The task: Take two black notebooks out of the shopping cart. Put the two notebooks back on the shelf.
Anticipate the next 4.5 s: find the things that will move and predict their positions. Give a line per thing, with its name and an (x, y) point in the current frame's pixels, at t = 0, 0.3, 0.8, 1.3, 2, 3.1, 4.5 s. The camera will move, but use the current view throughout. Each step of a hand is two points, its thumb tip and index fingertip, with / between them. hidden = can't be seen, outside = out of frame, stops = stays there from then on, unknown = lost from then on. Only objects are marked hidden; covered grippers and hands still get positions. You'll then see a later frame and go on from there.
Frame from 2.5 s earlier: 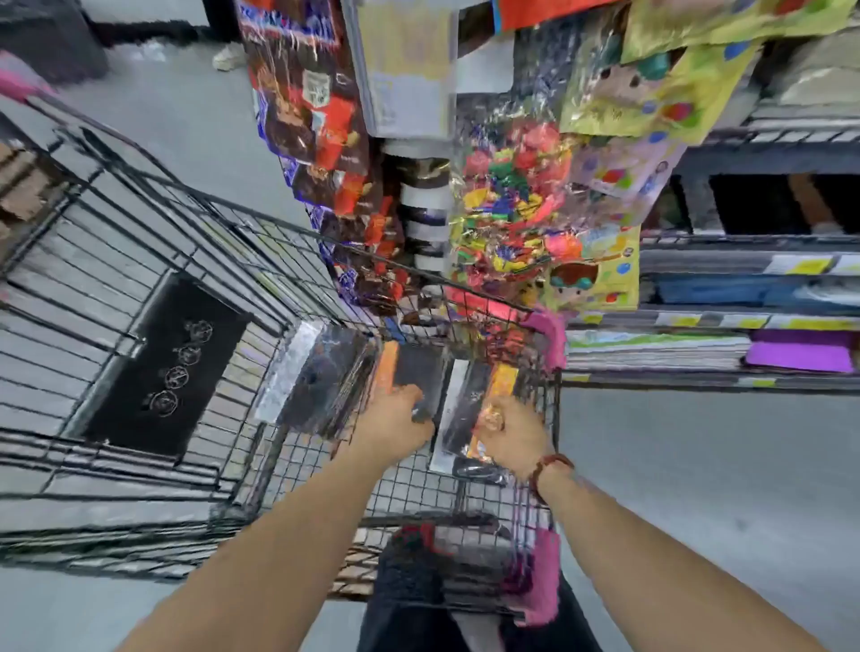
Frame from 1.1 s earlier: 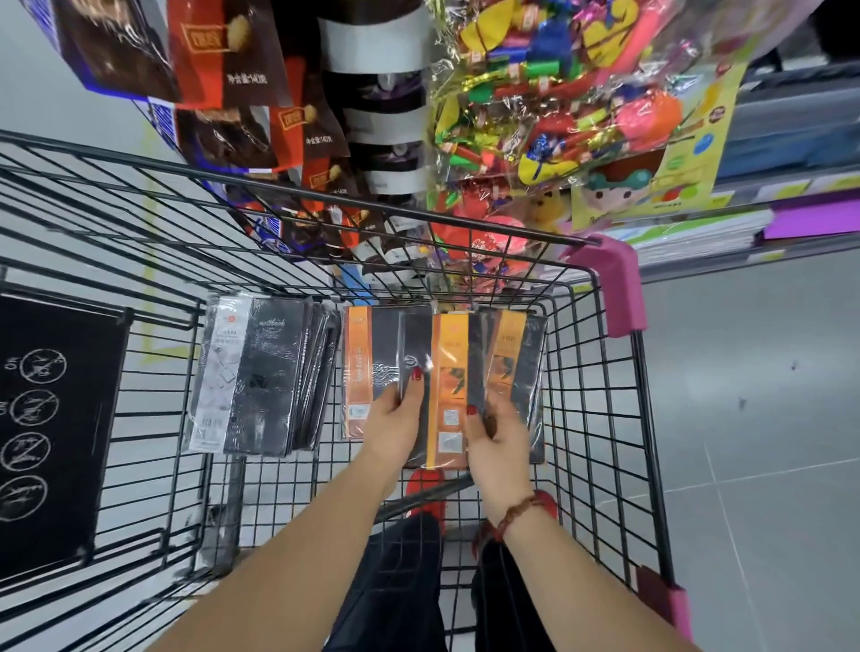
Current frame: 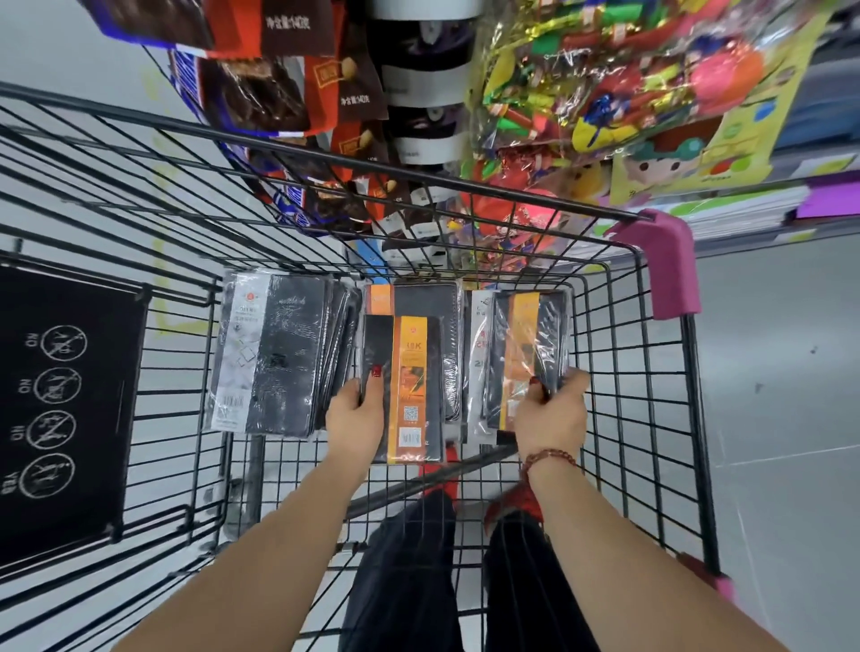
small black notebook with orange-yellow band: (402, 389) (391, 390) (520, 398) outside outside outside outside
small black notebook with orange-yellow band: (529, 360) (551, 371) (817, 463) outside outside outside outside
left hand: (374, 367)/(377, 401) (357, 366)/(364, 407) (466, 355)/(477, 406) outside outside outside outside
right hand: (537, 386)/(562, 374) (571, 395)/(577, 377) (842, 496)/(852, 458) outside outside outside outside

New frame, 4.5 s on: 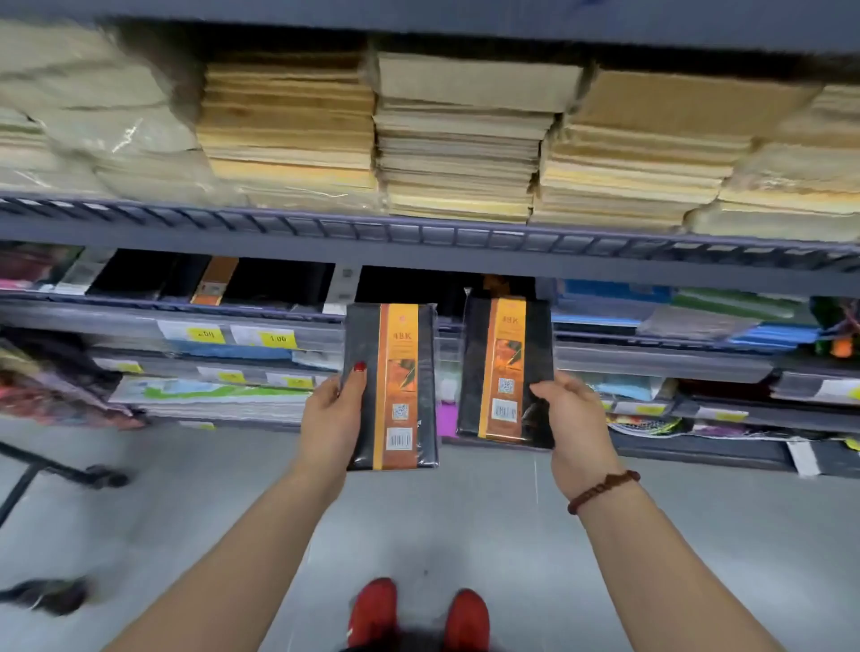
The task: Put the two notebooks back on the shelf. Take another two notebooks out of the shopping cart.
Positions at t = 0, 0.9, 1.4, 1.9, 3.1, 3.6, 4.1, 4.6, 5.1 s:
small black notebook with orange-yellow band: (391, 386) (410, 367) (408, 370) (416, 360) (504, 304) (503, 297) (502, 300) (502, 300) hidden
small black notebook with orange-yellow band: (507, 371) (498, 319) (494, 290) (497, 292) hidden hidden hidden hidden hidden
left hand: (361, 366)/(379, 386) (378, 350)/(393, 365) (377, 349)/(391, 371) (385, 339)/(399, 361) (478, 333)/(465, 295) (478, 319)/(463, 286) (458, 332)/(452, 297) (169, 467)/(156, 408) unknown
right hand: (530, 383)/(533, 371) (495, 368)/(502, 344) (491, 318)/(490, 310) (491, 341)/(494, 315) (505, 341)/(515, 308) (506, 329)/(510, 307) (502, 339)/(512, 301) (274, 429)/(276, 353) outside

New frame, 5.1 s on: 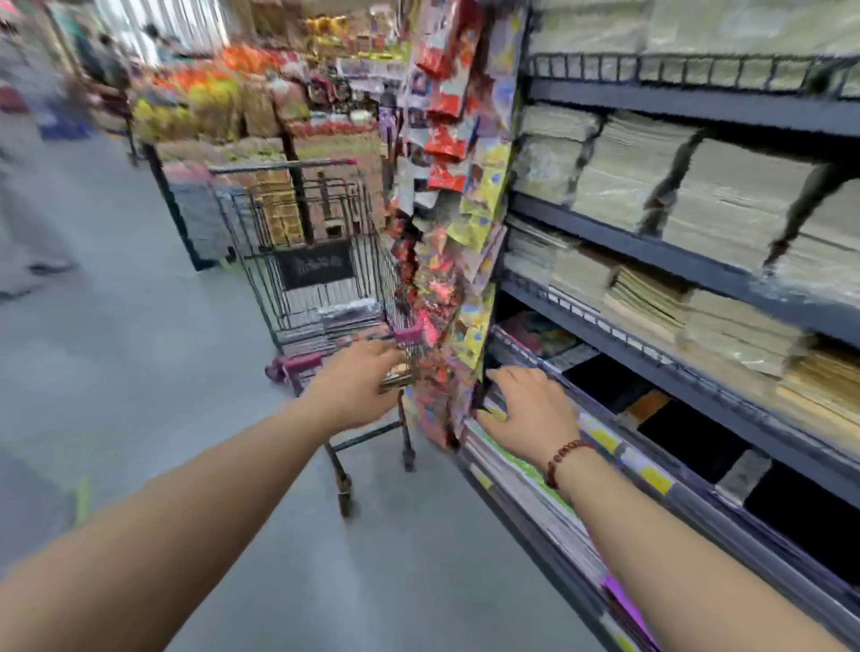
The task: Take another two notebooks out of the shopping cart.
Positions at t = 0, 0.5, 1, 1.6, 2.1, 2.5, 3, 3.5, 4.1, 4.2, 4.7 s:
small black notebook with orange-yellow band: hidden hidden (376, 384) (376, 384) (376, 384) (376, 384) (376, 384) (384, 382) (371, 350) (369, 350) (357, 348)
left hand: (398, 387)/(404, 357) (277, 335)/(280, 313) (274, 284)/(275, 270) (242, 269)/(253, 259) (295, 271)/(306, 266) (338, 301)/(353, 300) (358, 330)/(371, 331) (354, 343)/(367, 342) (371, 336)/(363, 339) (370, 337)/(359, 335) (360, 331)/(349, 340)
right hand: (475, 406)/(485, 376) (328, 341)/(340, 311) (310, 293)/(319, 272) (282, 286)/(298, 278) (325, 295)/(343, 289) (350, 316)/(368, 316) (364, 350)/(379, 359) (364, 364)/(389, 379) (367, 340)/(377, 337) (367, 342)/(376, 337) (363, 374)/(390, 382)

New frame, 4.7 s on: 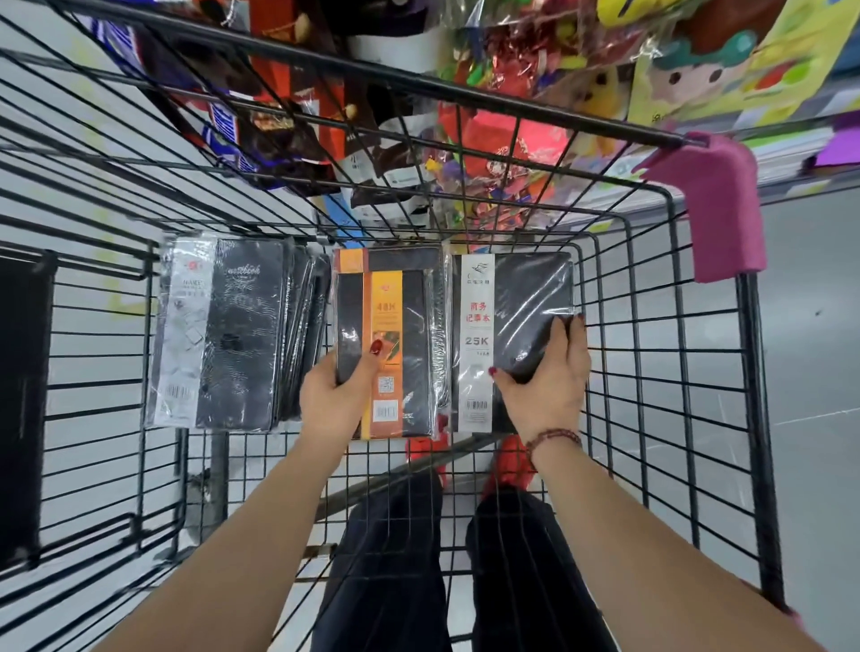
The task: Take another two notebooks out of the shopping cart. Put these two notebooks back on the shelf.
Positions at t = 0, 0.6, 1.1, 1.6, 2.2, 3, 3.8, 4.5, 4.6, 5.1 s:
small black notebook with orange-yellow band: (384, 354) (379, 354) (373, 358) (356, 385) outside outside outside outside outside outside
large black notebook with white 25K band: (515, 341) (500, 347) (509, 361) (652, 420) outside outside outside outside outside outside
left hand: (382, 338)/(369, 370) (377, 341)/(356, 374) (358, 344)/(350, 380) (343, 390)/(323, 375) unknown
right hand: (496, 366)/(560, 316) (488, 369)/(556, 343) (541, 366)/(545, 365) outside/(825, 519) unknown

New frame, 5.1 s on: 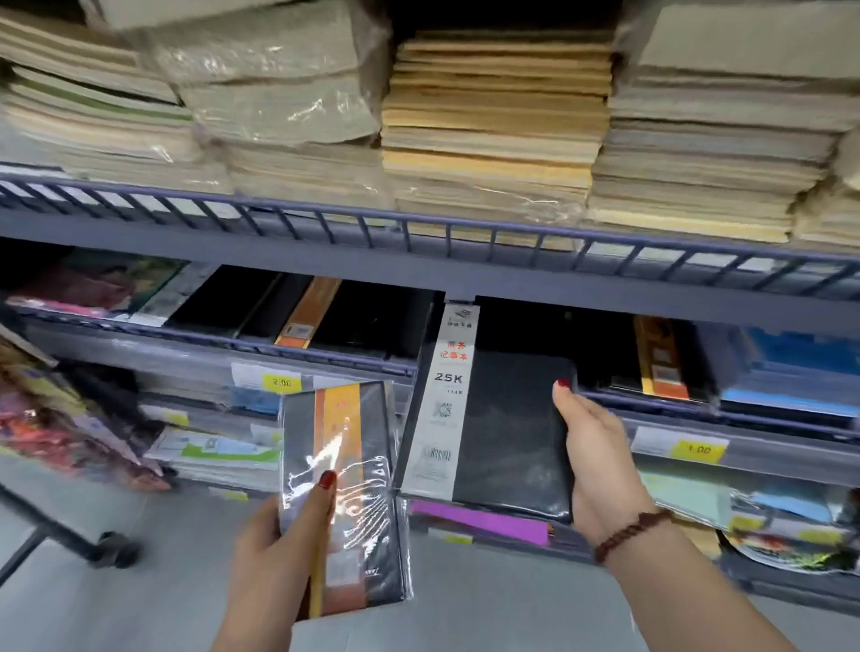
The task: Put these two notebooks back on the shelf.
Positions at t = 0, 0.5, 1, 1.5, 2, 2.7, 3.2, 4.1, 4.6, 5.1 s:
small black notebook with orange-yellow band: (341, 497) (359, 474) (339, 467) (328, 473) (395, 451) (638, 392) (677, 359) (686, 365) (686, 365) hidden
large black notebook with white 25K band: (492, 410) (486, 405) (485, 351) (486, 330) (496, 334) stops
left hand: (341, 470)/(331, 496) (347, 455)/(351, 474) (327, 447)/(335, 461) (319, 448)/(325, 465) (384, 431)/(391, 445) (611, 470)/(571, 378) (660, 400)/(609, 333) (606, 400)/(599, 358) (138, 547)/(155, 446) unknown
right hand: (546, 370)/(530, 392) (489, 506)/(542, 381) (490, 413)/(499, 378) (481, 376)/(483, 355) (469, 429)/(472, 388) (663, 415)/(684, 397) (667, 395)/(695, 349) (688, 389)/(708, 342) (401, 487)/(407, 373) unknown

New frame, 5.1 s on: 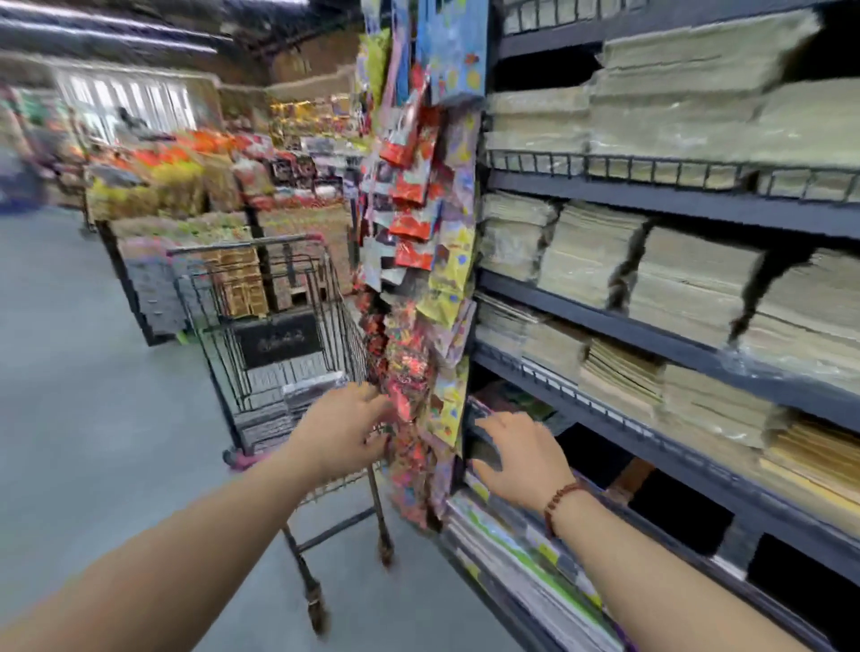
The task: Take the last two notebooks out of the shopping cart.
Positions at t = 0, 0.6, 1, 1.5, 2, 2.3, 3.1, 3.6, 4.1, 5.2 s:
black notebook with orange edge band: hidden (334, 424) (334, 424) (334, 424) (334, 424) (334, 424) (334, 424) (336, 433) (325, 403) (308, 382)
left hand: (384, 433)/(388, 413) (220, 395)/(227, 373) (238, 351)/(239, 337) (220, 340)/(224, 329) (222, 343)/(234, 336) (260, 343)/(270, 342) (308, 402)/(319, 402) (312, 407)/(320, 409) (321, 390)/(314, 398) (308, 363)/(297, 373)
right hand: (467, 455)/(475, 422) (292, 391)/(301, 367) (298, 351)/(306, 335) (267, 350)/(277, 336) (269, 358)/(284, 354) (297, 373)/(314, 370) (318, 410)/(332, 426) (332, 430)/(331, 435) (324, 402)/(320, 402) (319, 415)/(319, 416)

